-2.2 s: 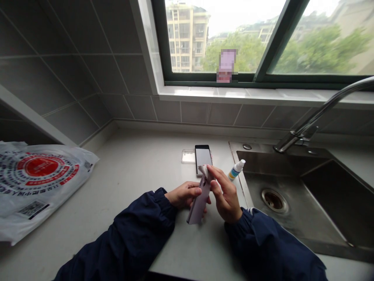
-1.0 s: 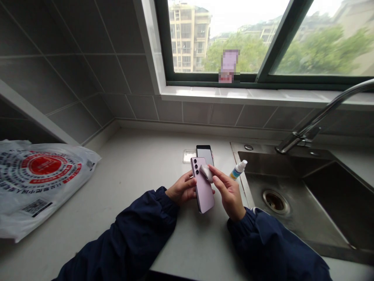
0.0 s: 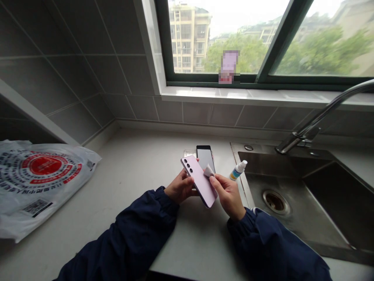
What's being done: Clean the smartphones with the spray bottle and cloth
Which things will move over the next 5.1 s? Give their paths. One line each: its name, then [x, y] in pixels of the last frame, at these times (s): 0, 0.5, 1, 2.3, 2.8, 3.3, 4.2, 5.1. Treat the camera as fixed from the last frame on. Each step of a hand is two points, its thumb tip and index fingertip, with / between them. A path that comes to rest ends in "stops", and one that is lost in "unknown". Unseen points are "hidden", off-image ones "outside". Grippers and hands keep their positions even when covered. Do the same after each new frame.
light purple smartphone: [199, 181] [198, 178] [198, 177] [183, 162] [184, 161] [187, 161] stops
light grey cleaning cloth: [209, 172] [209, 170] [209, 172] [200, 194] [198, 196] [197, 197] [196, 198] [210, 182]
left hand: [194, 179]/[197, 161] [195, 176]/[197, 160] [197, 179]/[196, 159] [178, 154]/[184, 156] [180, 158]/[184, 152] [184, 160]/[186, 150] [194, 169]/[181, 151] [189, 174]/[179, 150]
right hand: [211, 177]/[204, 176] [212, 175]/[205, 173] [211, 175]/[204, 175] [202, 186]/[196, 183] [201, 188]/[195, 185] [199, 190]/[193, 187] [199, 190]/[193, 188] [208, 179]/[206, 178]

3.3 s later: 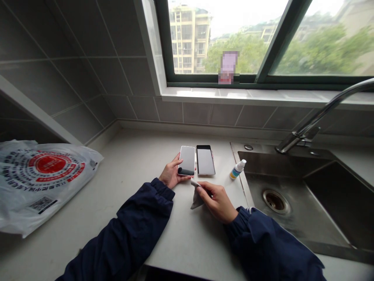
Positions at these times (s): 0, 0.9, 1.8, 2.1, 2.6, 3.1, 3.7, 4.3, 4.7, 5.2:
light purple smartphone: [186, 160] [188, 159] [189, 159] [189, 159] [190, 159] [191, 159] [192, 148] stops
large black smartphone: [205, 160] [205, 160] [205, 160] [205, 160] [205, 160] [206, 159] [207, 161] [209, 164] [209, 162] [194, 170]
light grey cleaning cloth: [196, 196] [196, 197] [210, 181] [210, 182] [208, 188] [208, 184] [210, 185] [211, 185] [211, 187] [204, 198]
left hand: [184, 159]/[186, 150] [194, 169]/[181, 151] [189, 173]/[179, 150] [190, 173]/[179, 149] [190, 174]/[183, 151] [189, 174]/[183, 151] [189, 174]/[184, 152] [184, 168]/[184, 152] [187, 163]/[187, 156] [183, 160]/[202, 164]
right hand: [198, 189]/[193, 186] [198, 189]/[193, 187] [208, 178]/[206, 177] [209, 179]/[211, 169] [209, 176]/[210, 168] [209, 175]/[207, 170] [211, 172]/[210, 173] [212, 171]/[216, 180] [213, 172]/[217, 181] [203, 182]/[208, 190]

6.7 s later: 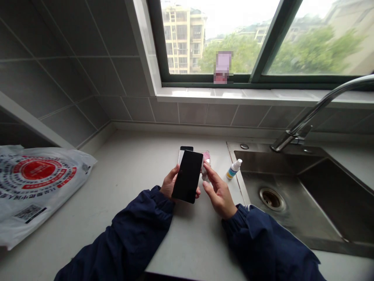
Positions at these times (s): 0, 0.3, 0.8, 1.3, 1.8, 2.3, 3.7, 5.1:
large black smartphone: [188, 176] [187, 175] [190, 179] [188, 177] [185, 173] [186, 173] [188, 177] [193, 183]
light grey cleaning cloth: [205, 171] [205, 171] [207, 172] [207, 180] [205, 178] [209, 180] [211, 177] [212, 187]
left hand: [179, 163]/[202, 172] [180, 166]/[200, 169] [185, 172]/[203, 180] [178, 168]/[203, 176] [175, 164]/[199, 169] [177, 164]/[201, 166] [181, 171]/[202, 178] [183, 182]/[203, 186]
right hand: [205, 182]/[205, 163] [205, 181]/[207, 161] [206, 182]/[209, 161] [208, 172]/[208, 162] [209, 172]/[210, 175] [214, 170]/[216, 175] [221, 167]/[221, 174] [211, 171]/[207, 176]

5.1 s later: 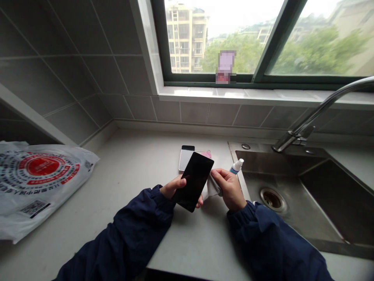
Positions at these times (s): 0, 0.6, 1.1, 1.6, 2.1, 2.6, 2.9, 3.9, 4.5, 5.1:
large black smartphone: [194, 182] [192, 180] [194, 182] [191, 179] [183, 169] [183, 168] [182, 168] [187, 200] [187, 202] [185, 202]
light grey cleaning cloth: [213, 187] [211, 188] [213, 190] [212, 190] [209, 188] [207, 186] [205, 186] [204, 175] [198, 179] [198, 180]
left hand: [185, 180]/[204, 186] [185, 179]/[205, 177] [189, 187]/[204, 187] [185, 180]/[204, 176] [177, 167]/[197, 164] [178, 164]/[196, 161] [173, 157]/[195, 158] [187, 166]/[210, 178] [183, 165]/[207, 171] [183, 165]/[206, 171]
right hand: [212, 171]/[208, 175] [214, 170]/[210, 175] [215, 169]/[212, 173] [215, 168]/[213, 169] unknown

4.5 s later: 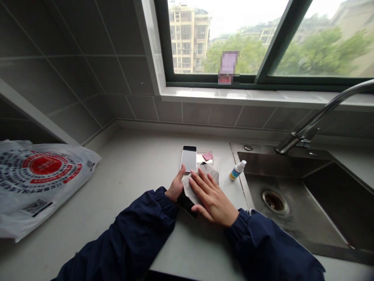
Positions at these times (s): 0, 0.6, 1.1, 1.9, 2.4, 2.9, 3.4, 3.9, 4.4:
large black smartphone: [188, 203] [187, 203] [201, 176] [193, 196] [200, 172] [202, 173] [192, 201] [196, 170] [196, 169]
light grey cleaning cloth: [200, 180] [200, 181] [194, 194] [201, 176] [194, 190] [196, 188] [196, 182] [193, 188] [192, 188]
left hand: [185, 165]/[209, 172] [185, 166]/[208, 172] [180, 164]/[210, 179] [184, 167]/[210, 175] [179, 164]/[207, 174] [181, 165]/[208, 175] [181, 165]/[207, 167] [176, 163]/[204, 170] [176, 164]/[204, 169]
right hand: [192, 208]/[189, 179] [189, 212]/[189, 179] [190, 245]/[178, 204] [196, 192]/[196, 166] [180, 238]/[178, 193] [192, 231]/[182, 196] [190, 192]/[189, 167] [188, 219]/[181, 196] [187, 221]/[180, 199]

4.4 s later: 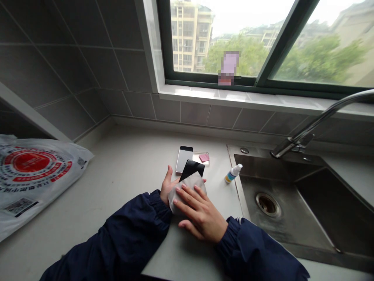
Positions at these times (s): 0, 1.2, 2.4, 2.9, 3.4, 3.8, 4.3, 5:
large black smartphone: [192, 171] [196, 170] [184, 204] [194, 173] [183, 203] [194, 172] [187, 206] [192, 170]
light grey cleaning cloth: [186, 191] [190, 188] [196, 186] [187, 189] [194, 185] [187, 190] [200, 184] [189, 192]
left hand: [172, 166]/[200, 172] [178, 169]/[199, 175] [183, 168]/[204, 172] [175, 164]/[202, 174] [179, 167]/[202, 169] [174, 164]/[202, 174] [183, 167]/[206, 173] [172, 163]/[199, 170]
right hand: [180, 226]/[175, 202] [189, 210]/[182, 194] [190, 201]/[189, 178] [184, 220]/[176, 204] [192, 198]/[188, 179] [183, 220]/[177, 198] [194, 195]/[194, 173] [185, 217]/[179, 198]

